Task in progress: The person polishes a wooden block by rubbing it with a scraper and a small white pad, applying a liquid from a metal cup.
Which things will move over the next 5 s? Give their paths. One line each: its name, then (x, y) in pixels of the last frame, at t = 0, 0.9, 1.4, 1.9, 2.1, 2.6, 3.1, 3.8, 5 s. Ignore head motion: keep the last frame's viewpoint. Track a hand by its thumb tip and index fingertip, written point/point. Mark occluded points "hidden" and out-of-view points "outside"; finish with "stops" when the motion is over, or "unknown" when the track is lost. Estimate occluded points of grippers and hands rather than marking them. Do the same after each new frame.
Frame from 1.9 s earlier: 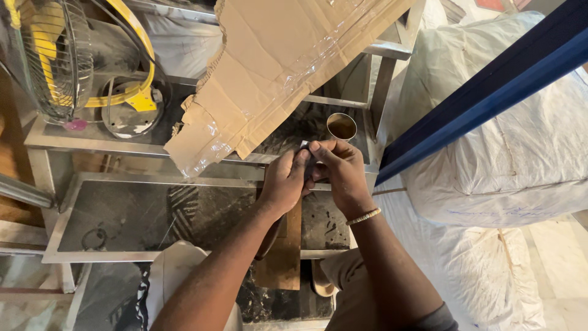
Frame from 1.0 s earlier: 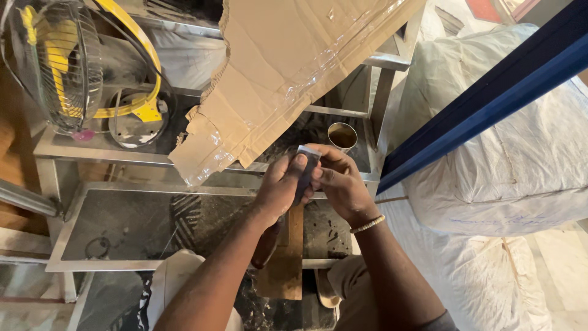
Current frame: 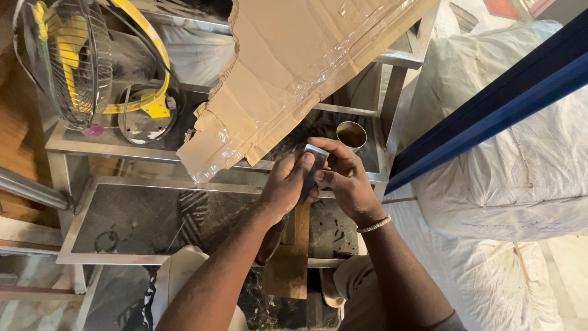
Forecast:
wide chisel with brown wooden handle: (291, 203) (292, 204) (291, 203) (289, 191) (289, 192) (296, 187) (295, 191) (299, 189) (431, 136)
left hand: (309, 154)/(322, 166) (305, 152)/(318, 162) (304, 150)/(317, 161) (282, 134)/(294, 134) (281, 134)/(291, 121) (287, 141)/(285, 116) (293, 147)/(288, 120) (285, 143)/(282, 124) (329, 156)/(329, 146)
right hand: (316, 175)/(311, 144) (314, 179)/(310, 142) (321, 172)/(317, 144) (298, 174)/(286, 165) (290, 170)/(280, 182) (297, 168)/(289, 181) (294, 169)/(291, 187) (297, 168)/(294, 185) (390, 122)/(383, 114)

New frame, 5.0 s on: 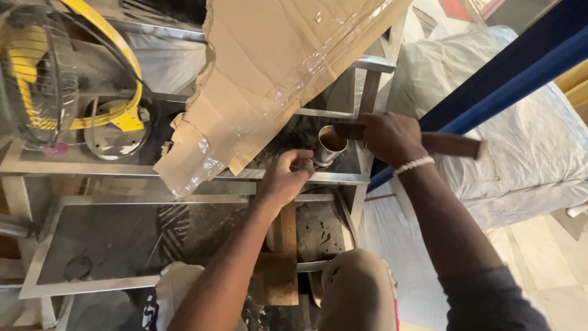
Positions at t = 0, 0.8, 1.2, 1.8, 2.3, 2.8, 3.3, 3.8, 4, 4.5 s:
wide chisel with brown wooden handle: (407, 140) (376, 120) (419, 156) (327, 217) (320, 209) (322, 204) (325, 207) (327, 214) (331, 228) (328, 215)
left hand: (310, 165)/(310, 155) (300, 178)/(296, 171) (281, 192)/(278, 184) (264, 231)/(264, 216) (290, 237)/(274, 225) (291, 228)/(275, 217) (291, 236)/(275, 209) (290, 244)/(274, 229) (290, 260)/(281, 232) (287, 245)/(275, 227)
right hand: (367, 128)/(360, 120) (345, 146)/(348, 137) (379, 154)/(383, 158) (298, 225)/(294, 221) (294, 214)/(287, 212) (302, 213)/(292, 203) (300, 212)/(291, 204) (304, 220)/(291, 210) (305, 232)/(294, 226) (303, 221)/(293, 213)

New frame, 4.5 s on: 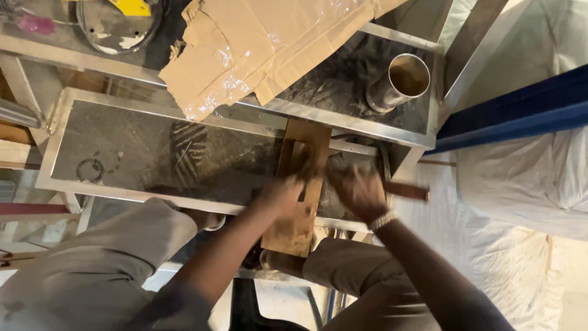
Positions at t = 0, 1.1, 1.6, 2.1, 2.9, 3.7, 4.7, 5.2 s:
wide chisel with brown wooden handle: (367, 183) (366, 199) (369, 213) (368, 197) (368, 209) (368, 167) (371, 206) (367, 182)
left hand: (310, 205)/(299, 180) (315, 216)/(307, 180) (308, 232)/(312, 185) (312, 234)/(309, 185) (310, 235)/(306, 188) (312, 198)/(302, 169) (316, 232)/(307, 179) (318, 217)/(302, 181)
right hand: (335, 182)/(325, 169) (340, 189)/(322, 178) (338, 200)/(319, 188) (338, 196)/(324, 186) (330, 204)/(320, 188) (331, 164)/(325, 153) (337, 193)/(319, 181) (337, 182)/(326, 171)

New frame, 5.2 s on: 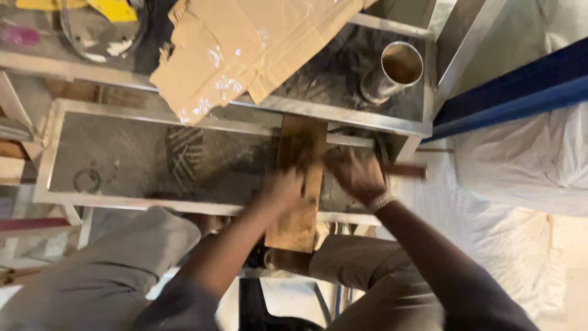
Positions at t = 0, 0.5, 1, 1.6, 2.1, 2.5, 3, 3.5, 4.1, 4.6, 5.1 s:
wide chisel with brown wooden handle: (366, 165) (366, 148) (368, 157) (376, 299) outside (375, 325) (397, 327) (372, 311) (370, 310) (375, 305) (369, 310)
left hand: (319, 204)/(301, 169) (317, 182)/(300, 160) (315, 192)/(304, 154) (324, 219)/(320, 216) (370, 245)/(370, 227) (401, 271)/(411, 220) (434, 278)/(448, 214) (413, 253)/(425, 210) (416, 242)/(425, 205) (388, 225)/(391, 209) (437, 245)/(406, 225)
right hand: (335, 167)/(324, 158) (336, 153)/(322, 142) (331, 156)/(322, 147) (371, 271)/(360, 288) (403, 301)/(376, 310) (402, 282)/(371, 292) (427, 280)/(394, 288) (395, 271)/(371, 282) (394, 273)/(363, 284) (398, 272)/(366, 281) (388, 268)/(360, 272)

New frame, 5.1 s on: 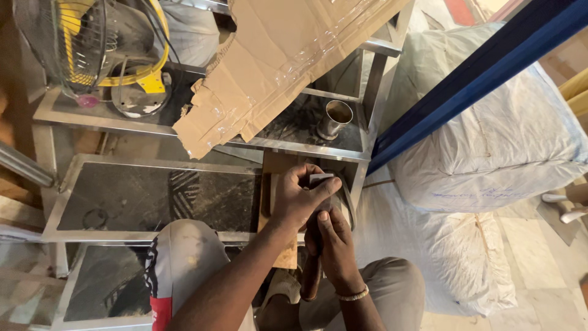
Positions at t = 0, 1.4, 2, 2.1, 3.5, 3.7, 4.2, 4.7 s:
wide chisel with brown wooden handle: (316, 235) (317, 232) (315, 230) (315, 229) (326, 231) (328, 230) (328, 213) (313, 210)
left hand: (337, 181)/(326, 182) (325, 180)/(320, 177) (322, 176)/(320, 175) (319, 173)/(319, 175) (314, 177)/(309, 170) (317, 176)/(316, 176) (321, 158)/(320, 156) (323, 159)/(312, 153)
right hand: (324, 211)/(310, 221) (321, 210)/(310, 217) (319, 208)/(308, 213) (327, 207)/(308, 206) (343, 205)/(322, 206) (337, 203)/(317, 218) (337, 187)/(320, 199) (326, 180)/(306, 188)

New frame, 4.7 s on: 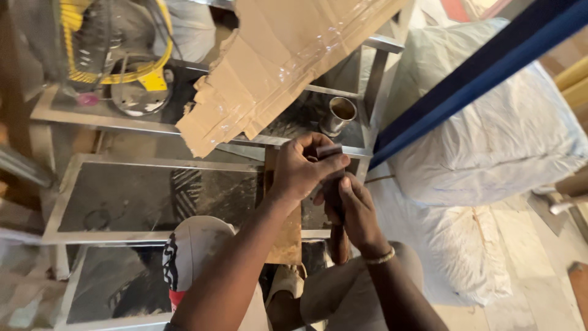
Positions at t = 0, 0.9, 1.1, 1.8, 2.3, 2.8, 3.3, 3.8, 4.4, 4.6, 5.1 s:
wide chisel with brown wooden handle: (334, 206) (295, 155) (293, 160) (301, 161) (303, 162) (300, 161) (293, 151) (290, 161) (289, 161) (289, 161) (305, 160)
left hand: (345, 156)/(332, 151) (298, 104)/(293, 106) (298, 107)/(292, 109) (299, 108)/(301, 110) (298, 105)/(304, 107) (304, 111)/(304, 108) (300, 105)/(303, 103) (295, 111)/(298, 110) (294, 111)/(297, 110) (295, 112)/(298, 111) (309, 113)/(313, 111)
right hand: (346, 177)/(326, 185) (297, 133)/(286, 144) (298, 136)/(285, 138) (304, 133)/(294, 148) (307, 130)/(295, 140) (306, 132)/(292, 143) (340, 124)/(345, 112) (418, 129)/(430, 118) (417, 134)/(434, 119) (401, 130)/(425, 116) (300, 148)/(295, 153)

